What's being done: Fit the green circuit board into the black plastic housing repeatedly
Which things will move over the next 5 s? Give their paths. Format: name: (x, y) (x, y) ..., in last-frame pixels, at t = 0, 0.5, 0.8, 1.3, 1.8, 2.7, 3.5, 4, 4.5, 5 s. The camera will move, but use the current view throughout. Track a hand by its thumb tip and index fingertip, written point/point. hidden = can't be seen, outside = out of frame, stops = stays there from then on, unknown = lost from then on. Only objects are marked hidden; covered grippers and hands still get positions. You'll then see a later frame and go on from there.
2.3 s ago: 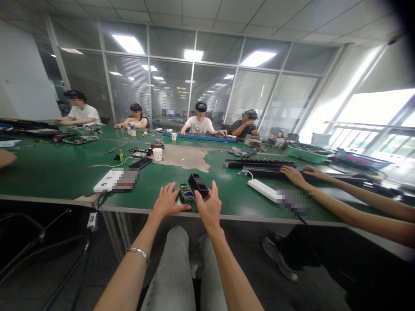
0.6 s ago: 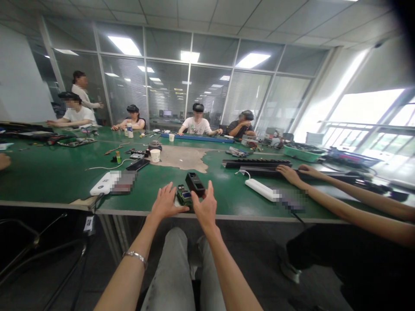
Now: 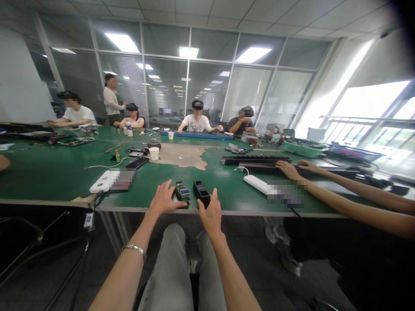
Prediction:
black plastic housing: (202, 193) (190, 185) (182, 186) (181, 191) (185, 181) (201, 188) (181, 186) (181, 190) (190, 192) (200, 195)
left hand: (186, 205)/(177, 187) (185, 206)/(177, 189) (184, 205)/(176, 188) (180, 204)/(174, 186) (184, 205)/(174, 185) (185, 202)/(176, 190) (181, 202)/(173, 187) (178, 200)/(172, 180) (184, 202)/(174, 183) (186, 202)/(175, 186)
right hand: (202, 200)/(216, 189) (192, 190)/(209, 181) (183, 190)/(198, 177) (182, 199)/(194, 184) (186, 187)/(201, 174) (202, 193)/(218, 184) (182, 190)/(195, 176) (180, 196)/(194, 183) unknown

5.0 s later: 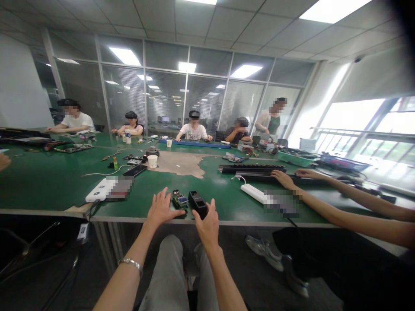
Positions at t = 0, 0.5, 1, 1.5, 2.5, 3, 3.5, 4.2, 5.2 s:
black plastic housing: (198, 204) (195, 198) (181, 192) (180, 198) (200, 197) (199, 200) (185, 184) (182, 190) (183, 191)
left hand: (184, 211)/(173, 194) (184, 212)/(174, 198) (182, 211)/(174, 198) (180, 211)/(171, 195) (184, 212)/(174, 196) (184, 210)/(174, 196) (184, 208)/(176, 192) (182, 206)/(172, 181) (180, 206)/(176, 187)
right hand: (196, 210)/(213, 199) (196, 203)/(212, 195) (182, 196)/(197, 183) (181, 203)/(195, 189) (200, 201)/(215, 191) (199, 204)/(214, 193) (187, 189)/(202, 177) (183, 196)/(194, 183) (184, 198)/(193, 184)

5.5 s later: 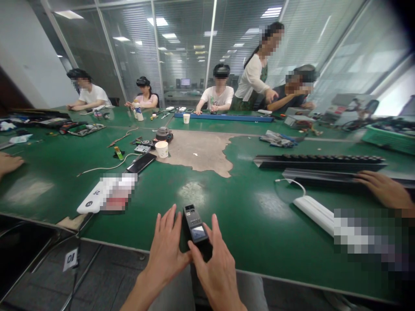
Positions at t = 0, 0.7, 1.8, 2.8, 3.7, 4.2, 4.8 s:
black plastic housing: (195, 227) (205, 231) (222, 224) (204, 234) (218, 232) (235, 239) (236, 234)
left hand: (189, 244)/(187, 213) (201, 245)/(195, 215) (210, 252)/(195, 219) (206, 258)/(192, 215) (212, 265)/(193, 220) (205, 277)/(197, 238) (203, 285)/(181, 241)
right hand: (196, 241)/(215, 217) (205, 243)/(225, 220) (229, 245)/(257, 223) (210, 252)/(231, 228) (225, 258)/(258, 236) (238, 263)/(269, 243) (242, 258)/(276, 241)

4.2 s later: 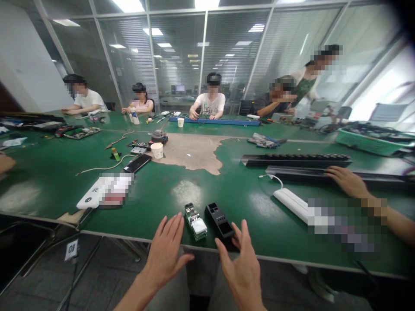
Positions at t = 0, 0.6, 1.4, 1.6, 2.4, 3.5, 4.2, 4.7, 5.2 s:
black plastic housing: (219, 221) (219, 217) (194, 217) (196, 212) (202, 184) (201, 174) (207, 161) (199, 169) (197, 173)
green circuit board: (195, 222) (195, 222) hidden hidden hidden hidden (199, 178) hidden hidden
left hand: (194, 254)/(187, 222) (192, 259)/(173, 224) (193, 235)/(174, 207) (195, 234)/(180, 203) (201, 198)/(190, 169) (200, 189)/(187, 163) (202, 189)/(188, 161) (199, 190)/(185, 162) (198, 189)/(185, 162)
right hand: (221, 239)/(246, 222) (223, 234)/(250, 219) (199, 232)/(215, 206) (201, 227)/(216, 203) (204, 191)/(217, 173) (202, 181)/(213, 162) (209, 168)/(226, 155) (201, 177)/(212, 159) (199, 180)/(209, 162)

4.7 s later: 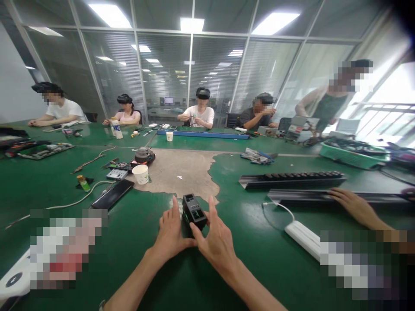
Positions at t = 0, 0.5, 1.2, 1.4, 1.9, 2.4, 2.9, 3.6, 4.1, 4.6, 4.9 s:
black plastic housing: (194, 212) (191, 217) (206, 214) (205, 215) (191, 213) (185, 219) (187, 220) (204, 213) (197, 208) (190, 214) (188, 219)
green circuit board: hidden hidden (189, 220) (189, 220) (184, 227) hidden hidden (187, 222) (187, 222) (183, 226) (184, 225)
left hand: (194, 239)/(174, 198) (193, 238)/(174, 199) (195, 236)/(175, 198) (194, 236)/(175, 197) (189, 239)/(169, 198) (177, 237)/(175, 212) (181, 235)/(181, 221) (183, 232)/(181, 212) (180, 222)/(180, 214) stops
right hand: (197, 224)/(212, 198) (194, 228)/(208, 201) (211, 220)/(226, 197) (208, 224)/(220, 198) (196, 223)/(212, 196) (186, 229)/(197, 205) (187, 230)/(193, 224) (207, 218)/(211, 215) (201, 220)/(205, 215) (193, 224)/(196, 217) (190, 229)/(194, 222)

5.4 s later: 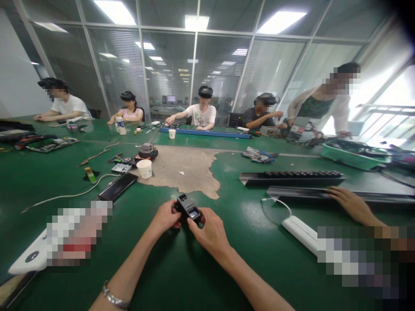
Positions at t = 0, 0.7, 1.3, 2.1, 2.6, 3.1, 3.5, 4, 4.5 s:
black plastic housing: (189, 209) (205, 205) (193, 203) (189, 211) (205, 199) (204, 204) (191, 204) (188, 210) (188, 204)
left hand: (182, 214)/(180, 203) (181, 209)/(182, 205) (178, 210)/(184, 207) (177, 209)/(179, 201) (178, 209)/(180, 203) (177, 206)/(181, 205) (177, 206)/(181, 208) (173, 206)/(175, 198) (173, 205)/(178, 202)
right hand: (193, 219)/(196, 215) (208, 214)/(213, 211) (196, 212)/(201, 211) (192, 220)/(195, 217) (207, 207)/(209, 204) (207, 211)/(209, 209) (197, 212)/(199, 207) (192, 220)/(194, 212) (194, 216)/(195, 208)

